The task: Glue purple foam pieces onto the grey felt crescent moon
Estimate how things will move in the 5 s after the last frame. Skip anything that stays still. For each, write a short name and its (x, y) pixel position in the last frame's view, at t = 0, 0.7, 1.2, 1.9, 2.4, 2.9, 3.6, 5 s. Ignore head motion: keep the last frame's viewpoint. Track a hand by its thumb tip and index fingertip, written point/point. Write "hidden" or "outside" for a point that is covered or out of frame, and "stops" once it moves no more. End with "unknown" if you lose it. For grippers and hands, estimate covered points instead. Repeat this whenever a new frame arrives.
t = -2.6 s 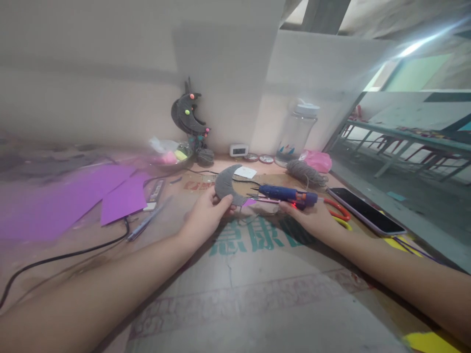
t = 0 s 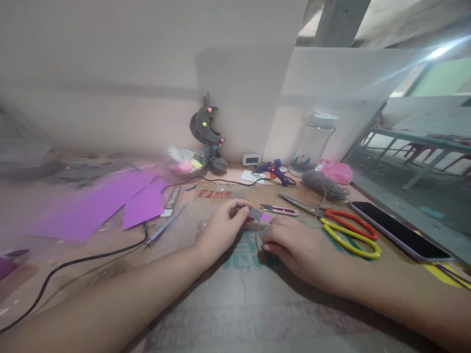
grey crescent moon with purple tip: (241, 208) (249, 204) (246, 200) (239, 196) (245, 199) (242, 199) (246, 202) (288, 265)
left hand: (250, 208)/(252, 206) (255, 210)/(245, 188) (263, 221)/(267, 220) (257, 225)/(261, 218) (255, 230)/(255, 232) (262, 228)/(253, 232) (257, 219)/(254, 228) (262, 212)/(264, 215)
right hand: (267, 243)/(267, 256) (274, 214)/(276, 224) (277, 213)/(280, 223) (264, 246)/(265, 253) (267, 258)/(271, 262) (289, 216)/(280, 219) (284, 217)/(271, 198) (293, 207)/(298, 219)

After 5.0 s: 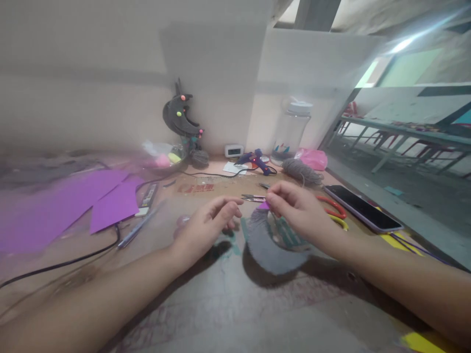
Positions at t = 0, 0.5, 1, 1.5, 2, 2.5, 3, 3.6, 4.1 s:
grey crescent moon with purple tip: (263, 250) (254, 252) (254, 252) (257, 255) (257, 256) (258, 256) (255, 257) (253, 245) (247, 213)
left hand: (238, 202)/(243, 205) (249, 225)/(252, 215) (249, 227)/(249, 221) (248, 230)/(247, 225) (247, 232)/(251, 223) (249, 233)/(251, 230) (248, 223)/(251, 221) (235, 209)/(233, 214) (242, 205)/(240, 226)
right hand: (267, 195)/(274, 205) (259, 204)/(264, 212) (259, 208)/(262, 216) (258, 209)/(260, 219) (257, 210)/(261, 220) (257, 210)/(260, 220) (258, 211)/(260, 220) (261, 206)/(262, 214) (265, 231)/(258, 236)

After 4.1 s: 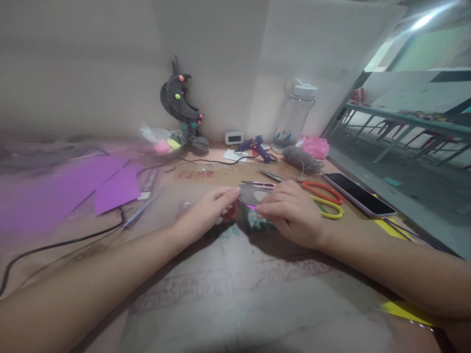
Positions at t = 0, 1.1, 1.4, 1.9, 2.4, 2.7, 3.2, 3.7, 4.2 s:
grey crescent moon with purple tip: (246, 196) (232, 179) (232, 177) (222, 172) (223, 169) (225, 171) (222, 173) stops
left hand: (241, 188)/(239, 208) (231, 186)/(225, 199) (231, 183)/(226, 195) (226, 178)/(223, 187) (230, 181)/(227, 188) stops
right hand: (263, 212)/(256, 217) (277, 186)/(262, 173) (259, 181)/(255, 175) (283, 227)/(267, 210) (259, 187)/(254, 184) (250, 204)/(245, 182) (258, 195)/(247, 187) (256, 214)/(245, 205) (255, 211)/(246, 203)

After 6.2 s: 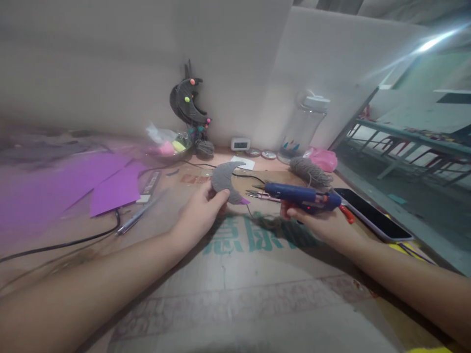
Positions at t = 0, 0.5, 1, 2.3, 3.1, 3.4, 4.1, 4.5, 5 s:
blue hot glue gun: (300, 196) (292, 210) (289, 212) (290, 210) (289, 207) (302, 185) (253, 153) stops
right hand: (286, 207)/(286, 209) (278, 219)/(286, 216) (277, 223)/(284, 219) (277, 220)/(285, 217) (278, 214)/(286, 214) (291, 191)/(292, 201) (253, 158)/(254, 158) (251, 171)/(249, 184) (275, 168)/(272, 181)

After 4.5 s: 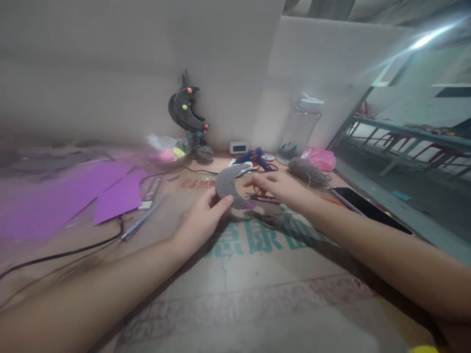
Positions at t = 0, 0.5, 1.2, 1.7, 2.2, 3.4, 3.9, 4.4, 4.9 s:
grey crescent moon with purple tip: (226, 183) (223, 184) (224, 184) (226, 187) (229, 190) (232, 191) (232, 190) (233, 190) (231, 186)
left hand: (234, 197)/(232, 199) (232, 195)/(229, 200) (233, 197)/(230, 201) (234, 199)/(232, 204) (237, 204)/(233, 208) (250, 214)/(242, 199) (245, 211)/(238, 202) (241, 204)/(238, 193) (236, 198)/(228, 177)
right hand: (248, 175)/(247, 187) (271, 171)/(270, 184) (256, 208)/(257, 211) (257, 204)/(257, 207) (257, 204)/(257, 207) (255, 207)/(261, 219) (256, 210)/(259, 220) (256, 208)/(258, 218) (254, 211)/(256, 216)

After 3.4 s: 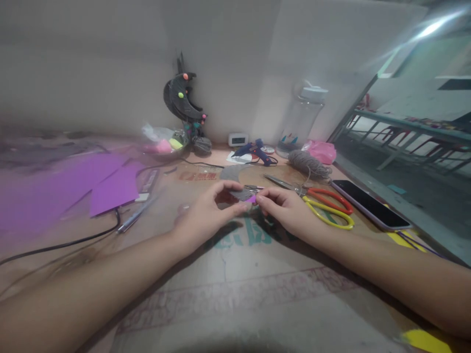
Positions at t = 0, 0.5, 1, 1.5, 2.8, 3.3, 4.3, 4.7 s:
grey crescent moon with purple tip: (231, 182) (231, 182) (232, 182) (230, 177) (240, 191) (240, 190) (238, 190) (234, 184)
left hand: (249, 205)/(241, 191) (245, 202)/(237, 193) (240, 195)/(237, 184) (236, 189)/(227, 169) (248, 205)/(243, 192) (246, 203)/(235, 195) (246, 201)/(233, 194) (241, 193)/(232, 190)
right hand: (255, 198)/(261, 210) (256, 201)/(259, 212) (256, 199)/(258, 209) (254, 203)/(255, 208) (256, 199)/(257, 206) (259, 196)/(262, 204) (254, 200)/(257, 207) (264, 187)/(267, 202)

